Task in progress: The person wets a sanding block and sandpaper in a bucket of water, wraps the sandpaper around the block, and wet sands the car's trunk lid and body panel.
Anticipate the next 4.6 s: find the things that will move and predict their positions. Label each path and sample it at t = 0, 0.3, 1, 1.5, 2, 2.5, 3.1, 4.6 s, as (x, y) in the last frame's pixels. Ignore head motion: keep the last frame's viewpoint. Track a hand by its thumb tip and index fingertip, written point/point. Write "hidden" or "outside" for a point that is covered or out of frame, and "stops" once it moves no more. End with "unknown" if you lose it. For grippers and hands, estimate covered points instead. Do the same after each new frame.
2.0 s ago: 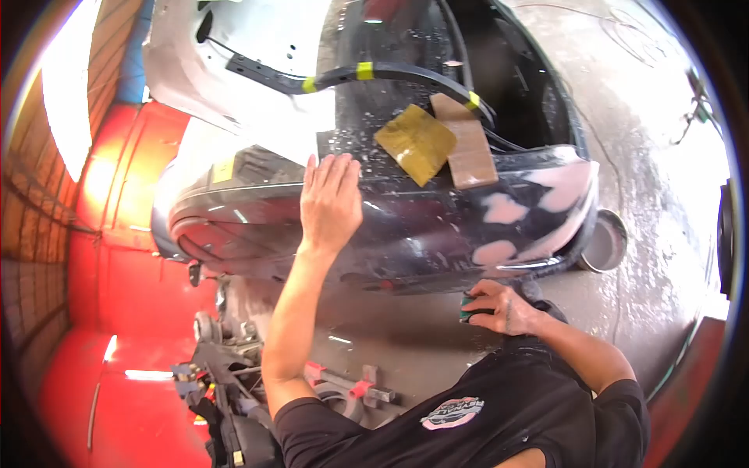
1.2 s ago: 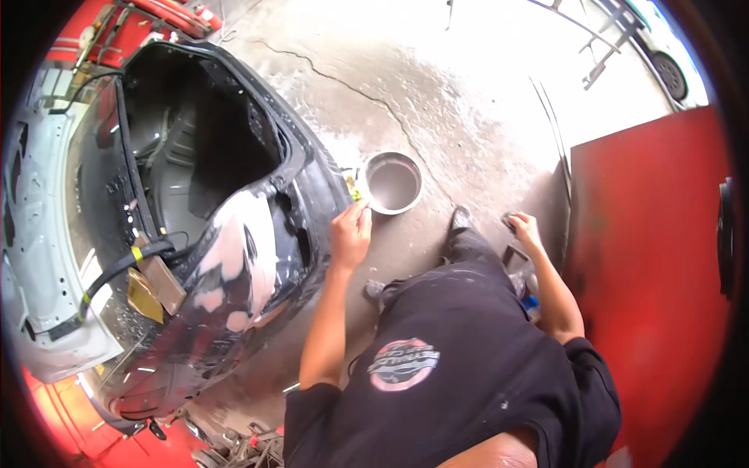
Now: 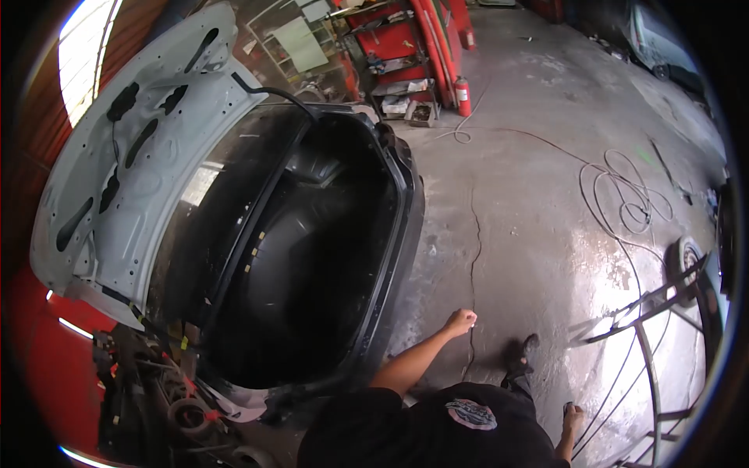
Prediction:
teal sanding block with sandpaper: (569, 409) (572, 333) (546, 202) (491, 153) (441, 128) (439, 134) (437, 137) (477, 410)
white car trunk lid: (131, 164) (131, 164) (131, 164) (131, 164) (133, 164) (140, 157) (159, 143) (159, 143)
left hand: (474, 318)/(474, 322) (451, 306)/(447, 316) (401, 154)/(403, 156) (325, 86)/(311, 84) (251, 70)/(231, 68) (254, 79)/(236, 75) (305, 75)/(297, 76) (494, 417)/(494, 414)
right hand: (571, 407)/(568, 410) (597, 316)/(599, 324) (543, 198)/(550, 202) (489, 151)/(493, 153) (438, 126)/(442, 128) (437, 132)/(441, 134) (435, 136)/(438, 138) (379, 382)/(382, 382)

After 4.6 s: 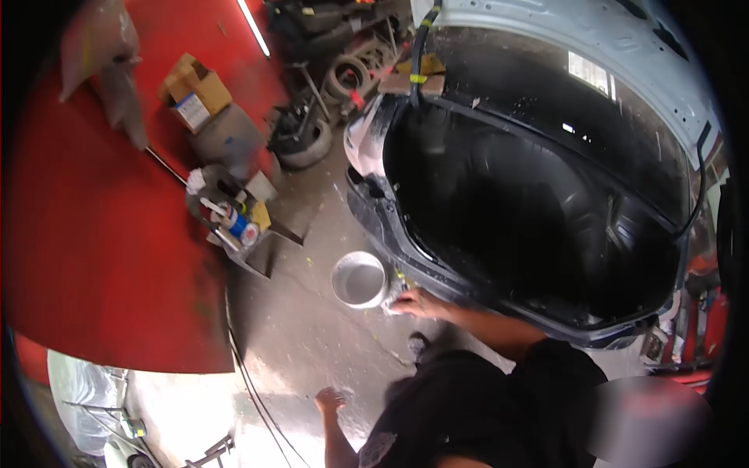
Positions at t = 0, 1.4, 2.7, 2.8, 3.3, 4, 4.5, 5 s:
teal sanding block with sandpaper: (337, 394) hidden (353, 294) (356, 302) (343, 284) (345, 255) (396, 15) outside
white car trunk lid: (620, 29) (620, 29) (620, 29) (620, 29) (620, 29) (620, 29) (620, 29) (529, 3)
left hand: (331, 387)/(335, 387) (373, 291)/(374, 288) (303, 129)/(307, 122) (314, 110)/(319, 101) outside (412, 30)/(426, 20) outside outside
right hand: (389, 308)/(390, 306) (382, 305)/(385, 305) (353, 286)/(355, 294) (353, 295)/(355, 302) (344, 278)/(343, 284) (346, 249)/(353, 261) (389, 20)/(398, 14) outside

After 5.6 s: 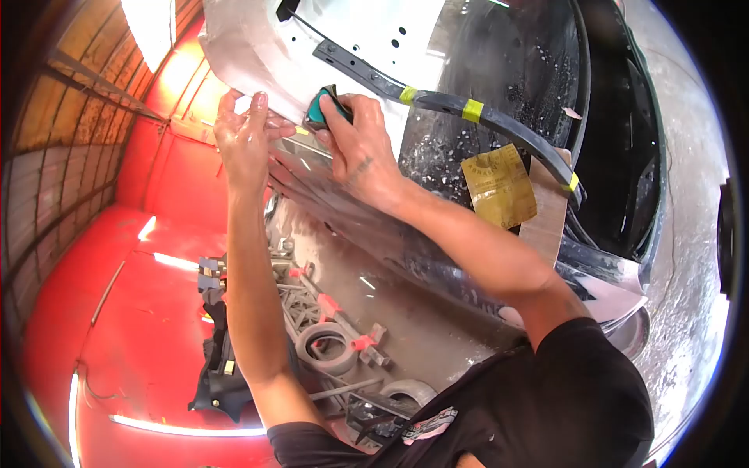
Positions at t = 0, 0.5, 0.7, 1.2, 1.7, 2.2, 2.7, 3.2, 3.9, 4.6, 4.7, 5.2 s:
teal sanding block with sandpaper: (325, 108) (280, 73) (307, 97) (302, 97) (354, 93) (352, 131) (292, 92) (330, 124) (291, 94) (358, 128) (365, 143) (305, 88)
white car trunk lid: (328, 53) (334, 40) (332, 43) (330, 43) (325, 47) (319, 56) (320, 54) (315, 58) (322, 56) (336, 37) (338, 38) (330, 7)
left hand: (263, 94)/(257, 90) (258, 89)/(251, 84) (261, 93)/(252, 87) (263, 96)/(255, 92) (266, 91)/(256, 88) (264, 90)/(262, 96) (257, 89)/(259, 89) (259, 92)/(263, 96) (256, 93)/(261, 94) (252, 82)/(239, 58) (254, 84)/(245, 59) (246, 84)/(244, 53)
right hand: (316, 129)/(316, 98) (277, 99)/(279, 68) (303, 122)/(301, 92) (305, 128)/(300, 95) (347, 127)/(347, 86) (353, 161)/(353, 123) (289, 132)/(287, 92) (325, 151)/(328, 116) (294, 135)/(291, 96) (358, 152)/(336, 137) (368, 162)/(341, 150) (311, 113)/(279, 104)

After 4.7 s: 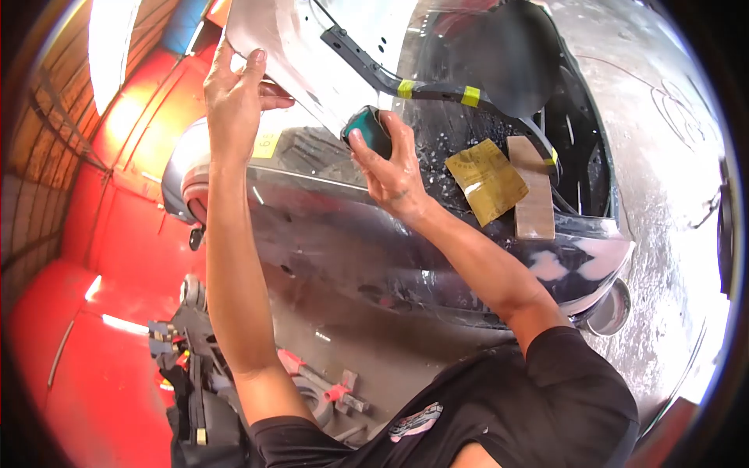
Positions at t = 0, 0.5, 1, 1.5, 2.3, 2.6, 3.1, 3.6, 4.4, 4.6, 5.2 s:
teal sanding block with sandpaper: (366, 131) (319, 62) (325, 79) (322, 74) (326, 74) (394, 158) (372, 132) (357, 97) (322, 55) (353, 88) (334, 67)
white car trunk lid: (322, 44) (308, 21) (310, 21) (309, 22) (315, 29) (322, 49) (328, 40) (334, 34) (334, 23) stops
left hand: (264, 50)/(251, 32) (256, 48)/(254, 23) (250, 50)/(255, 31) (251, 48)/(259, 34) (250, 52)/(251, 32) (253, 50)/(251, 32) (262, 47)/(254, 36) (266, 58)/(270, 62) (264, 57)/(269, 65) stops
right hand: (364, 157)/(347, 134) (313, 96)/(289, 73) (325, 108)/(298, 80) (323, 102)/(298, 79) (323, 105)/(299, 78) (382, 174)/(374, 154) (371, 161)/(368, 123) (354, 127)/(345, 96) (313, 91)/(310, 59) (339, 112)/(339, 80) (329, 104)/(326, 69)

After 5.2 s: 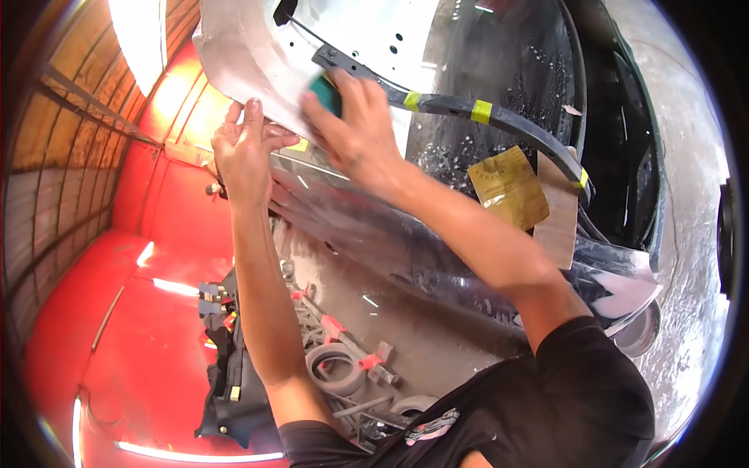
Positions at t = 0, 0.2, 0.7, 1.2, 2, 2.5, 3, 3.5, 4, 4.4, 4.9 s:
teal sanding block with sandpaper: (326, 94) (311, 83) (345, 105) (311, 81) (334, 123) (362, 118) (399, 153) (350, 124) (325, 106) (297, 85) (343, 114)
left hand: (254, 98)/(265, 98) (254, 96)/(263, 93) (255, 96)/(264, 93) (254, 96)/(267, 94) (256, 97)/(268, 98) (265, 105)/(255, 105) (375, 162)/(367, 144) (298, 126)/(316, 139) stops
right hand: (327, 130)/(316, 99) (309, 119)/(299, 89) (341, 139)/(332, 108) (312, 117)/(300, 87) (340, 152)/(339, 118) (369, 127)/(361, 109) (394, 169)/(393, 142) (345, 132)/(353, 119) (323, 113)/(329, 100) (299, 93)/(309, 85) (340, 123)/(350, 112)

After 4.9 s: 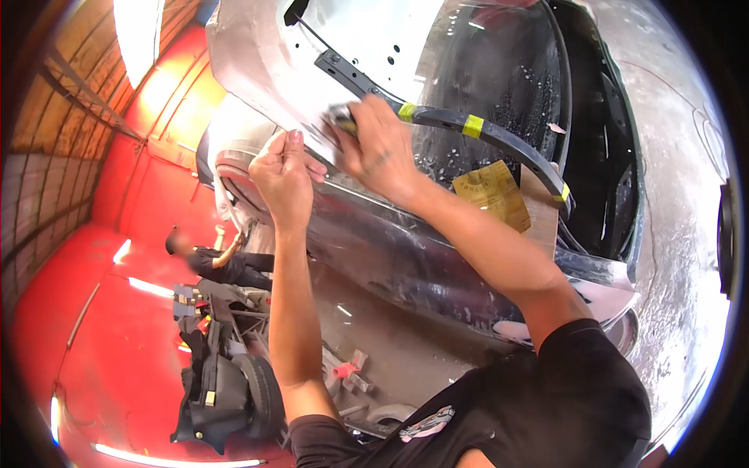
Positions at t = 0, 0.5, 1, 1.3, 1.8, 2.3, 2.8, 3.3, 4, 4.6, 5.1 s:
teal sanding block with sandpaper: (341, 119) (297, 77) (343, 121) (325, 111) (300, 84) (325, 105) (320, 108) (307, 101) (306, 96) (298, 84) (319, 100)
right hand: (336, 128)/(348, 118) (294, 86)/(311, 74) (332, 130)/(342, 117) (325, 128)/(333, 112) (303, 97)/(315, 86) (320, 114)/(335, 103) (318, 117)/(327, 102) (315, 119)/(315, 96) (314, 116)/(319, 99) (300, 96)/(310, 81) (316, 114)/(331, 103)

